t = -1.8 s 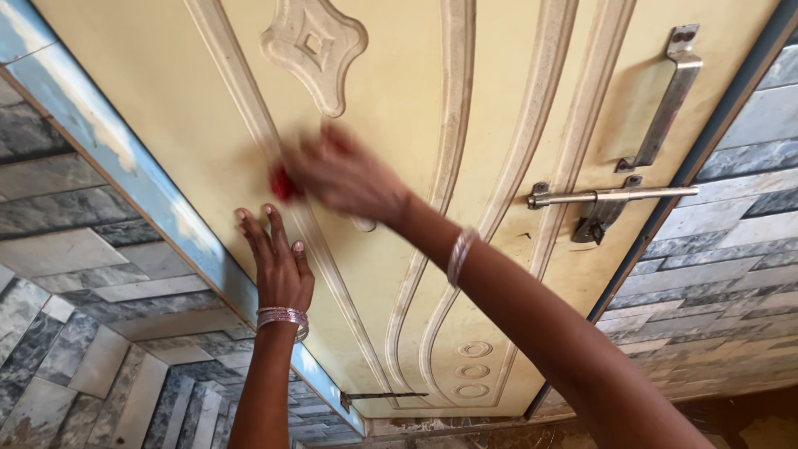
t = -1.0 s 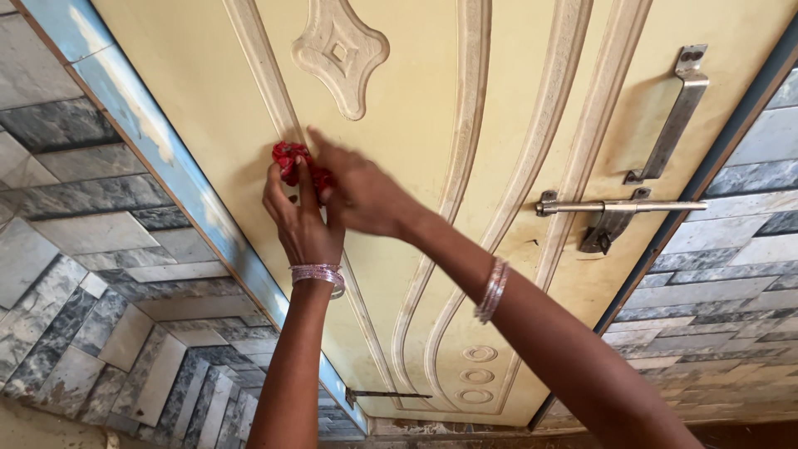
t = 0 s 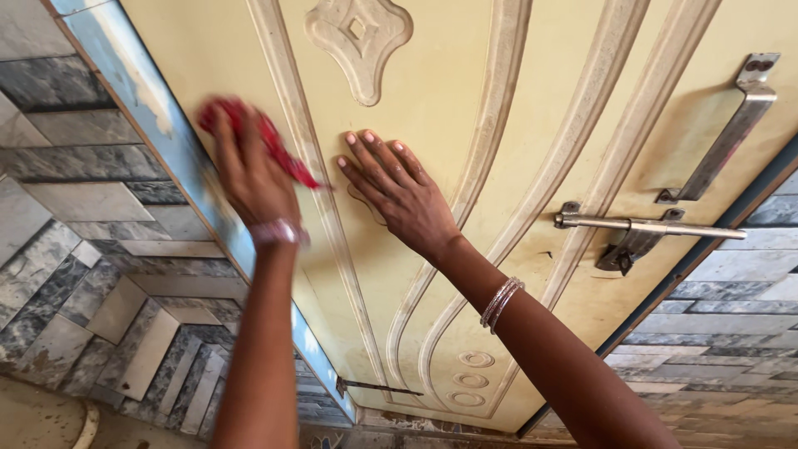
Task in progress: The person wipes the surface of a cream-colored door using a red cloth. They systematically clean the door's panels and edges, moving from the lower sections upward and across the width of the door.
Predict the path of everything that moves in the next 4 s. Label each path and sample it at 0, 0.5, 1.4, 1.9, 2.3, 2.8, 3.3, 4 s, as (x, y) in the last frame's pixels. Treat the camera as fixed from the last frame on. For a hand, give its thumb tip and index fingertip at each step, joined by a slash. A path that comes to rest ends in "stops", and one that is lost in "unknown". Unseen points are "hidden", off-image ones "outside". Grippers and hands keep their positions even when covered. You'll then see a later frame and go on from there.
red cloth: (253, 135) (279, 204) (248, 152) (302, 264) (253, 221) (279, 264) (310, 213) (315, 323)
left hand: (260, 157)/(251, 112) (278, 198)/(240, 181) (250, 158)/(223, 135) (315, 262)/(297, 256) (256, 217)/(273, 221) (298, 272)/(285, 264) (334, 229)/(318, 216) (323, 315)/(324, 310)
right hand: (360, 196)/(340, 154) (366, 196)/(340, 160) (388, 200)/(335, 166) (383, 198)/(335, 164) (383, 200)/(333, 168) (404, 262)/(374, 246) (420, 297)/(395, 275) (424, 298)/(397, 278)

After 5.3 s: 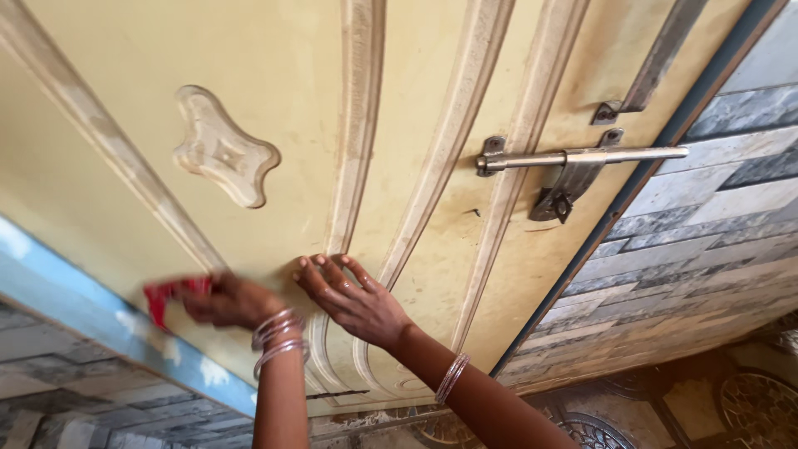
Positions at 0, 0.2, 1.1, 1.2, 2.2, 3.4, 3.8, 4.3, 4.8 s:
red cloth: (170, 296) (199, 333) (260, 319) (269, 333) (295, 328) (312, 311) (307, 304) (318, 350) (340, 286)
left hand: (213, 270)/(175, 287) (218, 319)/(197, 331) (259, 311)/(242, 328) (261, 324)/(262, 330) (305, 336)/(310, 341) (286, 289)/(188, 278) (298, 271)/(197, 278) (261, 307)/(206, 314) (289, 316)/(230, 326)
right hand: (329, 300)/(294, 277) (326, 300)/(295, 277) (341, 304)/(313, 279) (341, 304)/(316, 281) (331, 345)/(294, 340) (337, 304)/(318, 302) (328, 323)/(300, 314) (338, 381)/(336, 371) (328, 322)/(308, 308)

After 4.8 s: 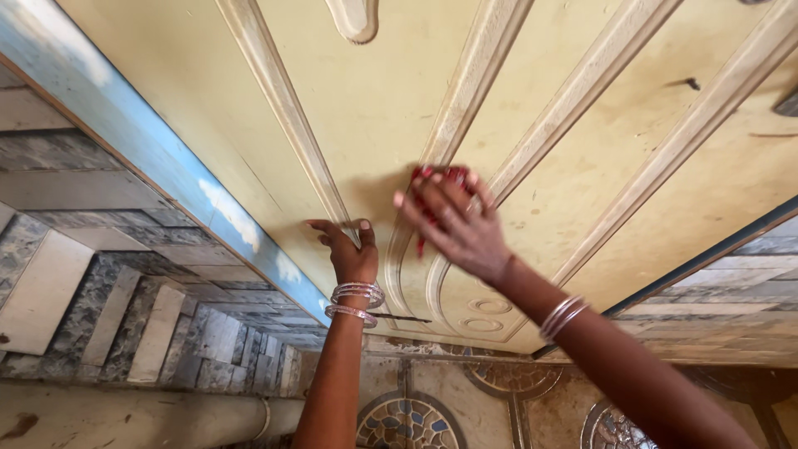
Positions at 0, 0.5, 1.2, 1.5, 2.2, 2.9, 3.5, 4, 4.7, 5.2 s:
red cloth: (436, 187) (401, 281) (414, 263) (447, 236) (481, 269) (506, 269) (609, 203) outside outside (610, 125)
left hand: (368, 221)/(308, 220) (372, 230)/(307, 222) (394, 227)/(333, 229) (391, 222)/(339, 227) (442, 242)/(418, 256) (459, 237)/(437, 257) (510, 204)/(446, 216) (513, 210)/(592, 150) (500, 193)/(578, 156) (488, 197)/(569, 155)
right hand: (415, 230)/(398, 205) (420, 307)/(412, 294) (447, 268)/(416, 262) (458, 251)/(429, 246) (502, 294)/(473, 284) (538, 278)/(506, 273) (621, 229)/(605, 205) outside (785, 160)/outside (602, 167)/(598, 130)

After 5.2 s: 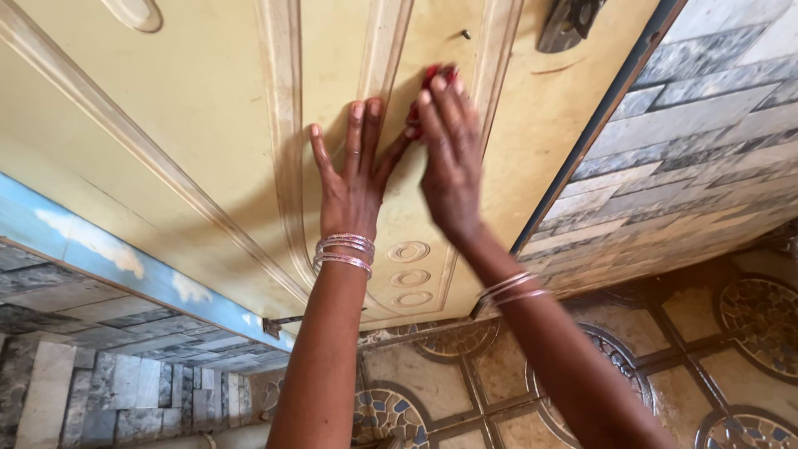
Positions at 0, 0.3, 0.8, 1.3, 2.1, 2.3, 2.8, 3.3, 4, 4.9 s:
red cloth: (431, 90) (474, 147) (455, 78) (405, 220) (460, 95) (327, 20) outside outside outside outside
left hand: (362, 176)/(413, 124) (320, 177)/(377, 114) (324, 158)/(344, 102) (316, 165)/(345, 104) (314, 162)/(347, 100) (313, 168)/(347, 100) (343, 123)/(317, 78) outside outside (382, 158)/(355, 12)
right hand: (439, 129)/(418, 96) (482, 176)/(464, 147) (455, 94)/(461, 54) (431, 226)/(397, 230) (451, 109)/(447, 77) (359, 65)/(314, 21) outside outside outside outside

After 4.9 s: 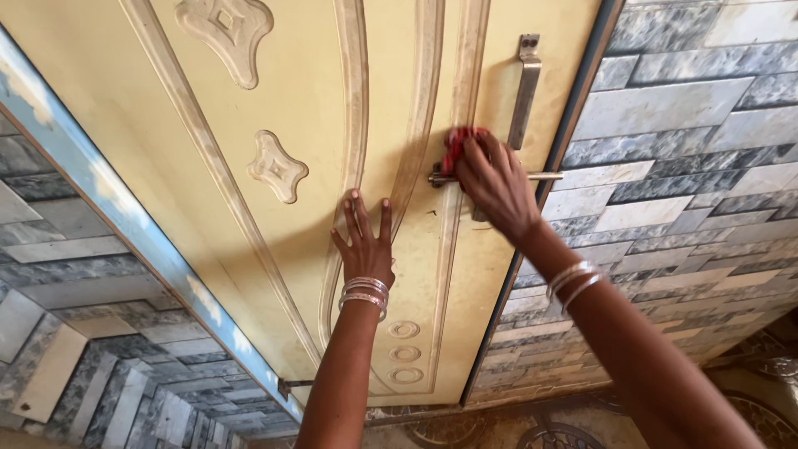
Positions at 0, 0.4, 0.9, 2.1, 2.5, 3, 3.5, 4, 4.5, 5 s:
red cloth: (459, 146) (472, 80) (566, 9) (413, 135) outside (349, 154) (293, 89) outside (232, 99) outside
left hand: (388, 263)/(382, 200) (402, 254)/(383, 199) (412, 194)/(416, 130) (334, 208)/(388, 158) (337, 210)/(384, 158) (310, 209)/(313, 140) (275, 200)/(283, 134) (284, 188)/(278, 142) (242, 183)/(188, 124) (223, 191)/(177, 115)
right hand: (469, 170)/(459, 153) (482, 112)/(470, 84) (556, 43)/outside (419, 172)/(392, 149) outside (363, 170)/(328, 130) (283, 86)/(284, 10) outside (246, 151)/(208, 113) outside

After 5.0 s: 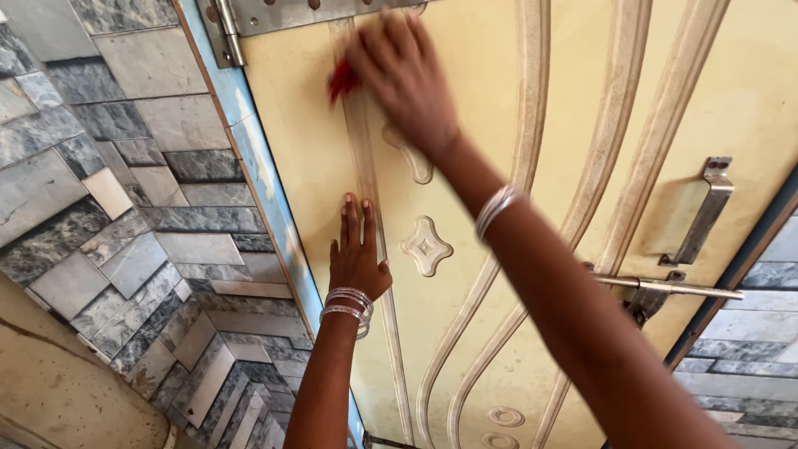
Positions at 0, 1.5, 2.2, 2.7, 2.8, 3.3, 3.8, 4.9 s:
red cloth: (345, 77) (312, 117) (322, 48) (308, 186) (286, 146) (306, 171) (259, 55) (357, 38)
left hand: (383, 262)/(363, 199) (310, 140)/(299, 106) (313, 75)/(306, 38) (307, 200)/(294, 178) (296, 157)/(273, 138) (310, 185)/(288, 164) (275, 71)/(256, 62) (363, 58)/(347, 39)
right hand: (384, 73)/(359, 36) (411, 179)/(383, 149) (400, 188)/(382, 143) (403, 189)/(385, 146) (403, 190)/(385, 147) (403, 192)/(385, 149) (404, 191)/(386, 145) (416, 160)/(406, 116)

